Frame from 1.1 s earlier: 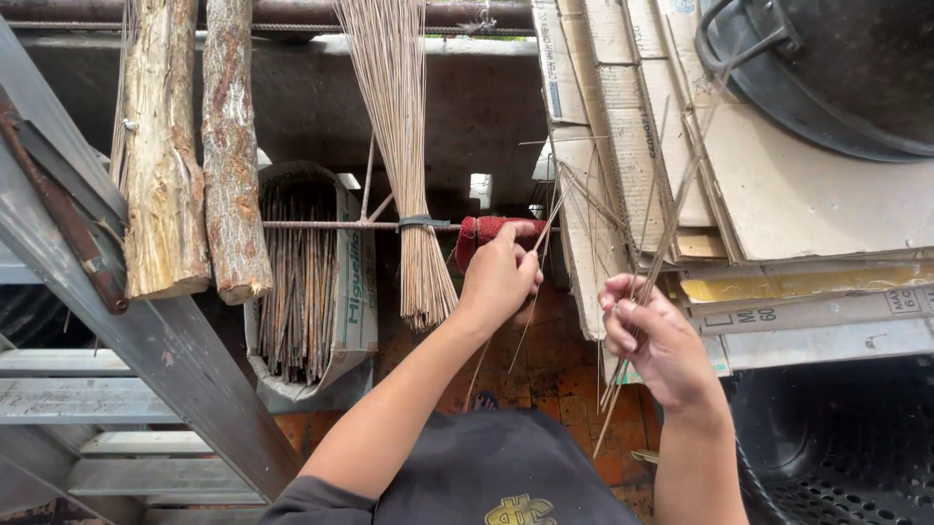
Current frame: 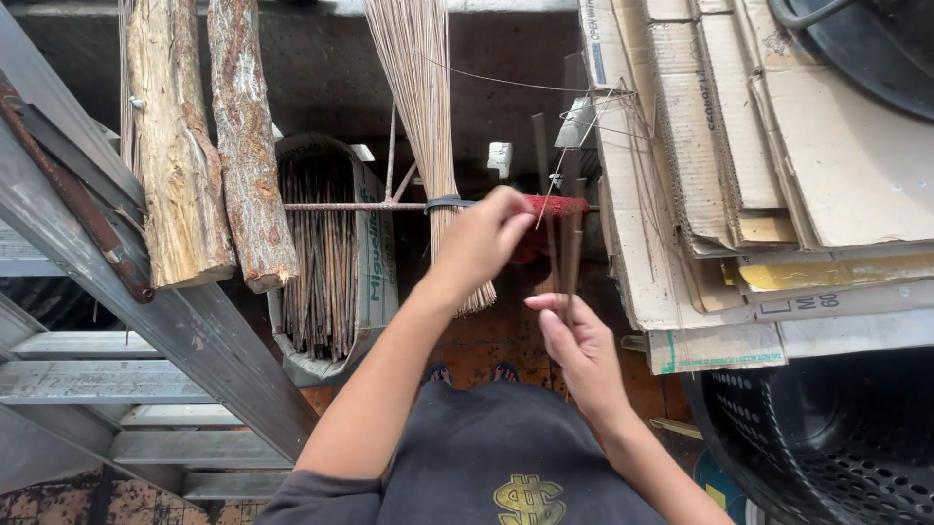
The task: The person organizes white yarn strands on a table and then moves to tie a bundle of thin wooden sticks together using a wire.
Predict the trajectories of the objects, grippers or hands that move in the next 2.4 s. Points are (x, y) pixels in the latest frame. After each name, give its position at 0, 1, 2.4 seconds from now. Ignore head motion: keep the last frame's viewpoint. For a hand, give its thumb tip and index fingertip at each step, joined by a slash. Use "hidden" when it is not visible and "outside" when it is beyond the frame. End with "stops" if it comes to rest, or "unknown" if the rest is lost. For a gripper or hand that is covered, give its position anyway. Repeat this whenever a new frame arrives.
small bunch of thin wooden sticks: (566, 255) (495, 237) (478, 210)
left hand: (532, 222)/(529, 214) (472, 275)/(456, 278) (457, 281)/(450, 286)
right hand: (547, 316)/(530, 302) (474, 282)/(485, 276) (461, 274)/(466, 273)

